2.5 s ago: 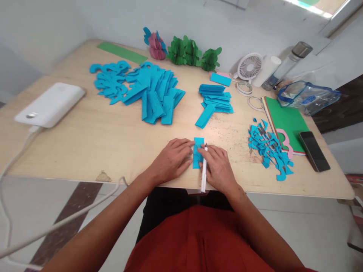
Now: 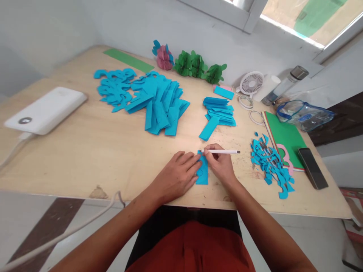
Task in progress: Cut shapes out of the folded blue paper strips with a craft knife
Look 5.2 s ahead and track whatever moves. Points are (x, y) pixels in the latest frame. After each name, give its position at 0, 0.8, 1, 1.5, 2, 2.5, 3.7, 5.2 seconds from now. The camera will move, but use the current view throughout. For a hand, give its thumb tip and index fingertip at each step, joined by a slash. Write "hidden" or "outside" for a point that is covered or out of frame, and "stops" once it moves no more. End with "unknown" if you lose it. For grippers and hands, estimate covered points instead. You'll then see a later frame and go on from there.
white pen-shaped craft knife: (221, 152) (220, 152) (219, 152) (219, 153) (220, 156) (223, 161) (226, 172) (225, 174)
left hand: (197, 174)/(203, 165) (197, 174)/(203, 164) (197, 174)/(203, 164) (197, 174)/(203, 164) (197, 175)/(203, 164) (197, 175)/(204, 165) (198, 175)/(204, 168) (197, 175)/(199, 172)
right hand: (205, 151)/(204, 154) (204, 152)/(203, 154) (204, 152)/(203, 154) (204, 153)/(203, 155) (206, 155)/(205, 157) (209, 160)/(207, 160) (212, 168)/(209, 169) (210, 172)/(208, 171)

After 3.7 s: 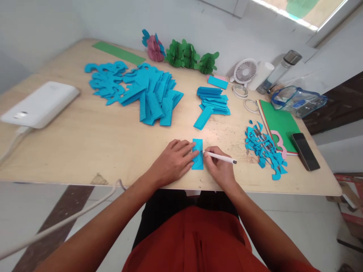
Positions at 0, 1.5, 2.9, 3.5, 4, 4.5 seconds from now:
white pen-shaped craft knife: (220, 156) (219, 158) (222, 167) (223, 171) (226, 172) (218, 179)
right hand: (206, 154)/(203, 155) (204, 157)/(202, 157) (208, 163)/(206, 165) (209, 167)/(206, 169) (210, 168)/(207, 168) (206, 172)/(199, 165)

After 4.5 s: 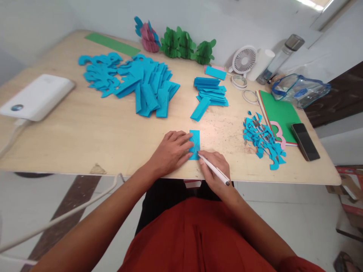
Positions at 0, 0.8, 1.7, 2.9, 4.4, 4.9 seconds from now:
white pen-shaped craft knife: (214, 168) (213, 165) (211, 166) (219, 163) stops
right hand: (202, 161)/(195, 155) (197, 161)/(194, 162) (196, 161)/(192, 163) (204, 158)/(200, 160) stops

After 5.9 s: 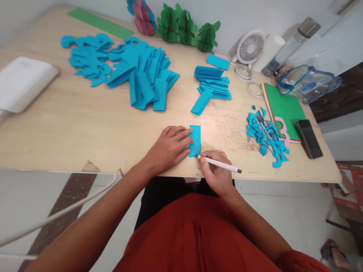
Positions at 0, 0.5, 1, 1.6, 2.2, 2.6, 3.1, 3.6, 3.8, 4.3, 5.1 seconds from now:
white pen-shaped craft knife: (219, 164) (220, 164) (222, 163) (221, 164) (223, 166) (214, 170) (213, 170) (213, 169) (219, 159) (213, 151) (212, 151)
right hand: (203, 157)/(199, 160) (204, 157)/(199, 160) (206, 156)/(202, 159) (206, 157)/(201, 160) (207, 157)/(202, 158) (202, 158)/(197, 151) (201, 159)/(196, 151) (203, 158)/(196, 152) (204, 152)/(198, 149) (197, 145)/(194, 146) (197, 145)/(193, 147)

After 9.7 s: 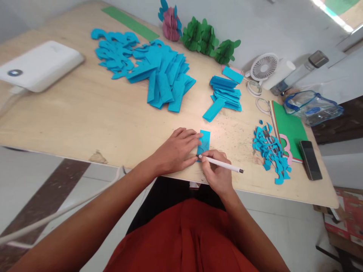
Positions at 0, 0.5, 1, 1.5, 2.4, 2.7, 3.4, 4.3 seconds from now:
white pen-shaped craft knife: (221, 163) (223, 162) (223, 159) (221, 164) (218, 169) (218, 168) (225, 154) (220, 146)
left hand: (197, 156)/(200, 149) (196, 157)/(201, 147) (196, 157)/(203, 146) (196, 157)/(203, 147) (196, 153)/(202, 140) (195, 153)/(201, 141) stops
right hand: (205, 157)/(201, 159) (208, 153)/(204, 153) (208, 151)/(203, 151) (207, 156)/(201, 152) (206, 159)/(199, 156) (206, 159)/(199, 156) (210, 147)/(206, 145) (206, 139)/(203, 139)

